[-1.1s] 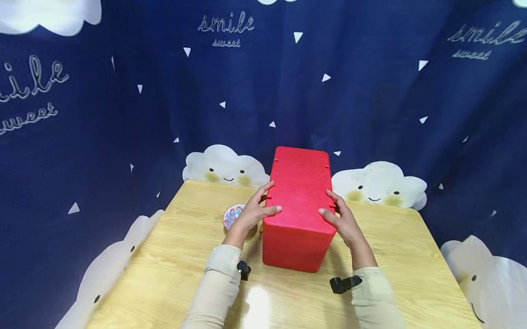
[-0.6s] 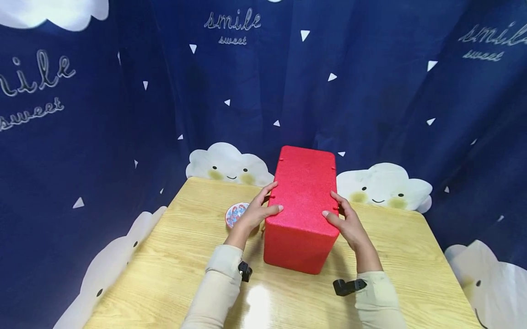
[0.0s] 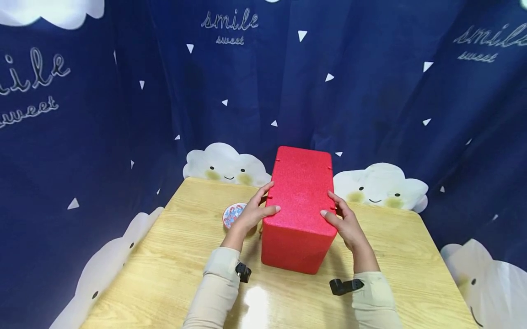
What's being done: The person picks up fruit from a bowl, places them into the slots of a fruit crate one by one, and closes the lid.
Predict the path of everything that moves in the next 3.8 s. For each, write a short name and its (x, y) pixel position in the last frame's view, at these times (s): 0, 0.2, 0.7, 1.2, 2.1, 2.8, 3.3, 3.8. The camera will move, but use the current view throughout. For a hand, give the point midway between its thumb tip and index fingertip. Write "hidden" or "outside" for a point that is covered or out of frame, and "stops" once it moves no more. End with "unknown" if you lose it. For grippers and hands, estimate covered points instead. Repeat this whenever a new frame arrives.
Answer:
left hand: (278, 194) (278, 194) (279, 180) (285, 171) (285, 175) (286, 170) (287, 170) (283, 180)
right hand: (327, 201) (327, 201) (332, 182) (327, 172) (325, 175) (325, 171) (326, 171) (328, 182)

